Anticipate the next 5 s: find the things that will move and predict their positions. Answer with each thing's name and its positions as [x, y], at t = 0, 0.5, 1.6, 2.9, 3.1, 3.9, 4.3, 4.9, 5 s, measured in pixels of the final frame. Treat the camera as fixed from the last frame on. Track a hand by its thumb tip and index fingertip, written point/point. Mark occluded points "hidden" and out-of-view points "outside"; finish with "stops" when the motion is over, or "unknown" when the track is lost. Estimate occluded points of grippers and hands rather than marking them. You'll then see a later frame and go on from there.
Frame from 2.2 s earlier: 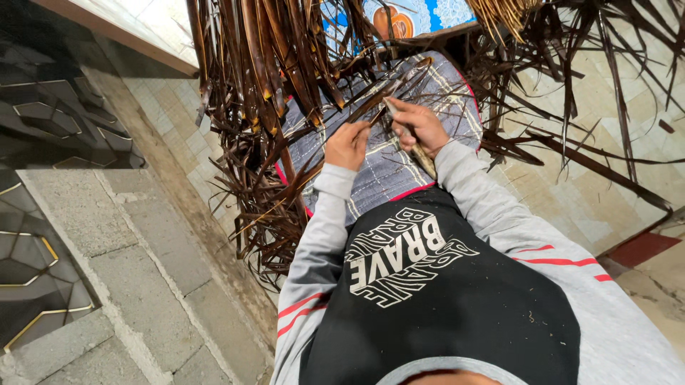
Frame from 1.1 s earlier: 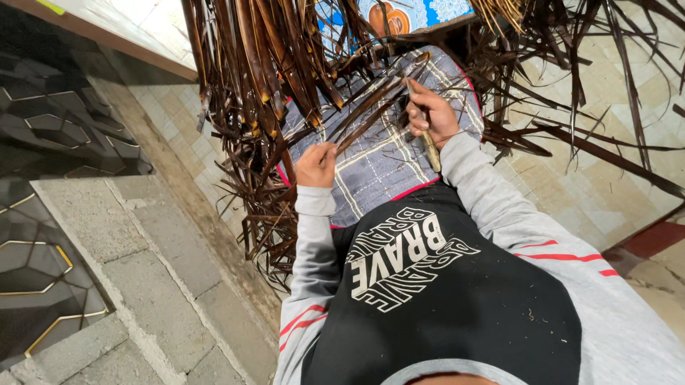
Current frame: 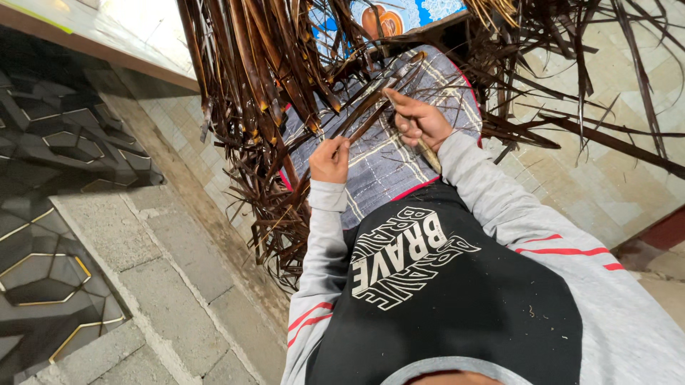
wooden-handled knife: [416, 136] [424, 124] [422, 126] [414, 137] [414, 135] [416, 136] stops
left hand: [346, 142]/[348, 140] [335, 150]/[337, 149] [329, 154]/[331, 152] [346, 144]/[350, 142] [341, 147]/[345, 145] [332, 151]/[336, 151] [333, 152]/[337, 152] [330, 155]/[333, 155] [329, 155]/[332, 156]
right hand: [398, 107]/[386, 86] [411, 91]/[402, 70] [407, 95]/[401, 77] [394, 111]/[385, 91] [398, 106]/[389, 86] [395, 108]/[385, 87] [395, 109]/[386, 88] [400, 102]/[393, 84] [401, 102]/[395, 83]

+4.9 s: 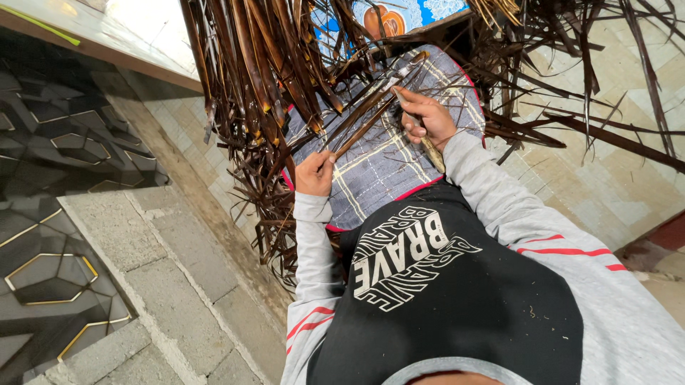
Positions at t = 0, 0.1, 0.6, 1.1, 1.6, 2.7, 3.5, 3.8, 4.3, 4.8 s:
wooden-handled knife: [421, 133] [422, 133] [425, 127] [421, 134] [424, 130] [421, 133] [476, 100] [435, 137] [463, 97] [409, 146]
thin palm leaflet midrib: [365, 127] [366, 127] [365, 127] [366, 127] [365, 128] [365, 126] [360, 124] [382, 103] [402, 95] [382, 115]
left hand: [332, 156]/[335, 156] [331, 155]/[334, 157] [327, 154]/[328, 153] [333, 153]/[335, 151] [328, 153]/[331, 153] [330, 153]/[334, 153] [320, 138]/[319, 135] [367, 121]/[367, 116] [347, 136]/[350, 134] [376, 130]/[374, 126]
right hand: [402, 103]/[395, 84] [403, 103]/[396, 84] [410, 95]/[404, 75] [404, 105]/[393, 88] [408, 99]/[397, 83] [404, 103]/[396, 87] [500, 53]/[488, 49] [414, 104]/[408, 96] [465, 54]/[458, 56] [393, 110]/[384, 109]

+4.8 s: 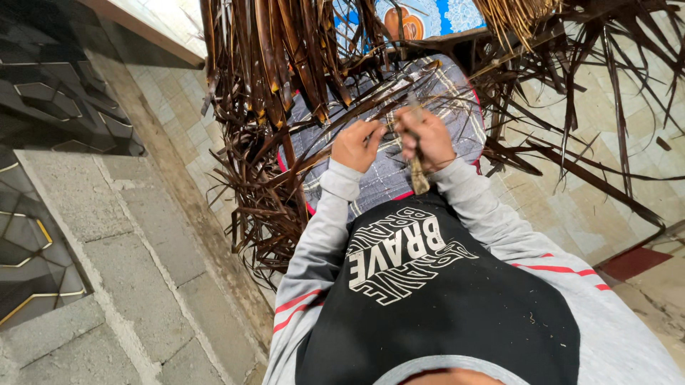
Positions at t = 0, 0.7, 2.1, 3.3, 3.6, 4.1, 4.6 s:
wooden-handled knife: [415, 150] [429, 143] [404, 160] [426, 148] [408, 161] [409, 160] [403, 168]
thin palm leaflet midrib: [394, 115] [404, 108] [345, 117] [403, 119] [395, 122] [393, 125] [390, 117]
left hand: [384, 130]/[384, 126] [343, 125]/[347, 123] [291, 134]/[292, 122] [386, 133]/[384, 133] [384, 136]/[383, 137] [380, 141]/[383, 143] [375, 143]/[374, 140]
right hand: [406, 112]/[396, 110] [441, 96]/[421, 93] [389, 132]/[377, 124] [420, 110]/[410, 95] [400, 132]/[388, 115] [400, 133]/[389, 114] [386, 144]/[373, 127]

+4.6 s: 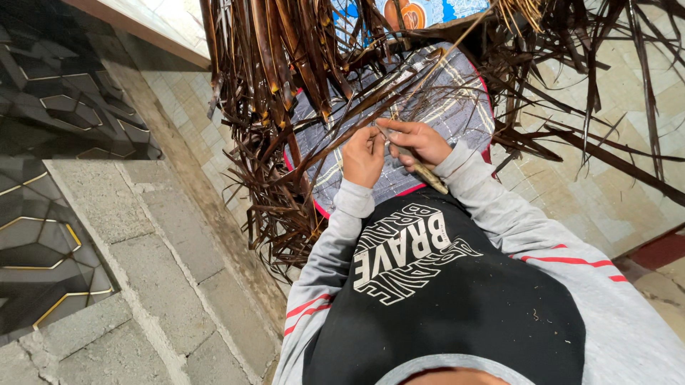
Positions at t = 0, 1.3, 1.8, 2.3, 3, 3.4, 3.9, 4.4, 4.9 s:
wooden-handled knife: [411, 160] [428, 147] [419, 149] [432, 138] [456, 120] [413, 163] [437, 139] [427, 149] [483, 105]
thin palm leaflet midrib: [396, 109] [384, 115] [388, 120] [387, 123] [389, 116] [383, 127] [390, 126] [389, 128] [372, 124]
left hand: [381, 136]/[380, 133] [359, 146]/[364, 144] [377, 136]/[376, 134] [367, 145]/[369, 145] [355, 152]/[354, 155] [377, 134]/[376, 133] [375, 148]/[376, 149] [375, 148]/[378, 146] [358, 151]/[358, 153]
right hand: [392, 137]/[378, 120] [406, 117]/[398, 96] [400, 118]/[393, 101] [415, 106]/[406, 91] [450, 86]/[442, 71] [387, 141]/[376, 120] [418, 106]/[409, 86] [407, 117]/[394, 101] [496, 53]/[495, 39]

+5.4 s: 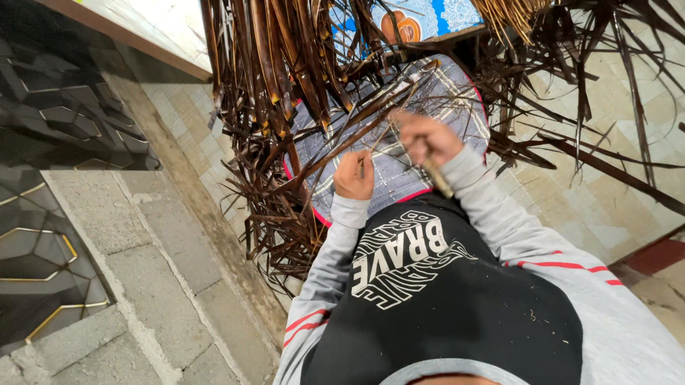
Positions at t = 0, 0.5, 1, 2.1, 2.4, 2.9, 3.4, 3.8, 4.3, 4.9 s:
wooden-handled knife: [422, 158] [441, 138] [443, 156] [457, 80] [457, 94] [438, 126] [474, 108] [495, 106] [462, 119] [454, 116]
thin palm leaflet midrib: [380, 139] [339, 143] [374, 153] hidden hidden hidden hidden hidden hidden hidden
bunch of brown palm leaf strips: [364, 118] [364, 118] [364, 118] [364, 118] [364, 118] [364, 118] [359, 144] [233, 264] [256, 298] [256, 298]
left hand: [366, 155]/[369, 155] [360, 166]/[362, 165] [361, 154]/[369, 148] [423, 166]/[416, 139] [436, 164]/[436, 136] [438, 159]/[428, 160] [363, 138]/[374, 130] [239, 264]/[233, 268] [344, 168]/[339, 155] [368, 153]/[356, 137]
right hand: [400, 129]/[387, 115] [426, 111]/[417, 107] [425, 168]/[421, 163] [450, 80]/[456, 79] [444, 99]/[442, 86] [424, 131]/[422, 125] [465, 128]/[474, 98] [491, 113]/[485, 91] [455, 133]/[450, 127] [459, 125]/[452, 116]

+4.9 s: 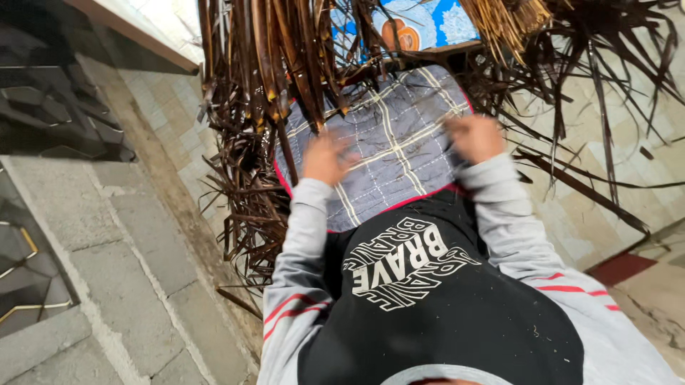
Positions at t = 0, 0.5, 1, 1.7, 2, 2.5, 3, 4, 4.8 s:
wooden-handled knife: [449, 126] [358, 132] [461, 119] [497, 95] [514, 110] [426, 111] [388, 120] [478, 103] [397, 140]
left hand: [363, 157]/[351, 141] [340, 167]/[323, 155] [357, 190]/[347, 174] [358, 196]/[347, 176] [358, 195]/[351, 179] [353, 195]/[347, 178] [350, 194]/[344, 179] [346, 196]/[340, 181] [404, 167]/[417, 163]
right hand: [454, 136]/[447, 126] [370, 154]/[366, 146] [459, 128]/[453, 120] [468, 123]/[476, 120] [502, 149]/[499, 125] [424, 118]/[430, 113] [391, 132]/[386, 118] [481, 115]/[485, 99] [381, 115]/[391, 128]

